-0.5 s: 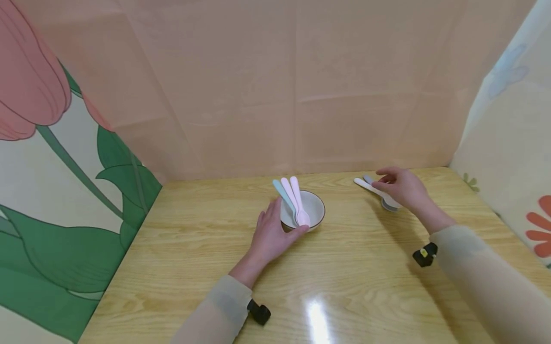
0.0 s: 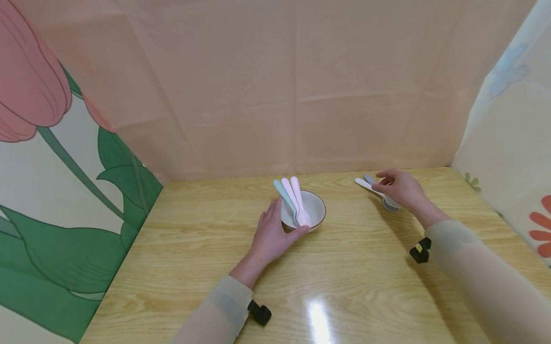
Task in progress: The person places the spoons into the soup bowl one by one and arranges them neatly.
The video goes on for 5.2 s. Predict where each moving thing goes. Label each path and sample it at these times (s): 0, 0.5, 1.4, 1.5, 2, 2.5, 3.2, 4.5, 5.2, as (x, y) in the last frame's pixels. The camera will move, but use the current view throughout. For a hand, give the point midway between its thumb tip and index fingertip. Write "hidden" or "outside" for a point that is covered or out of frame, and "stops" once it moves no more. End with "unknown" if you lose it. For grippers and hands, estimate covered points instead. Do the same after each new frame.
white plastic spoon: (380, 193) (380, 193) (383, 194) (382, 194) (383, 192) (378, 188) (366, 183) (330, 183) (314, 190)
right hand: (386, 181) (388, 185) (391, 186) (392, 187) (391, 185) (385, 180) (373, 169) (341, 166) (326, 171)

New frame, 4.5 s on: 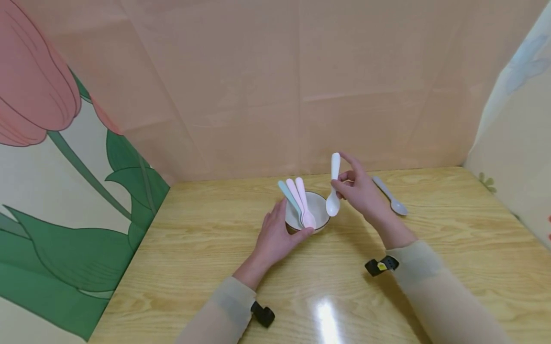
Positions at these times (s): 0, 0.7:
white plastic spoon: (334, 184) (318, 191)
right hand: (347, 166) (331, 172)

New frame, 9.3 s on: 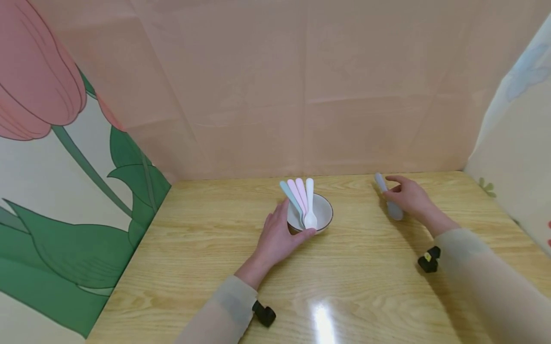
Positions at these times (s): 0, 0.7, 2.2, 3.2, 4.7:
gray plastic spoon: (388, 197) (380, 191) (342, 188) (319, 197) (315, 204)
right hand: (396, 185) (389, 175) (357, 169) (333, 179) (331, 187)

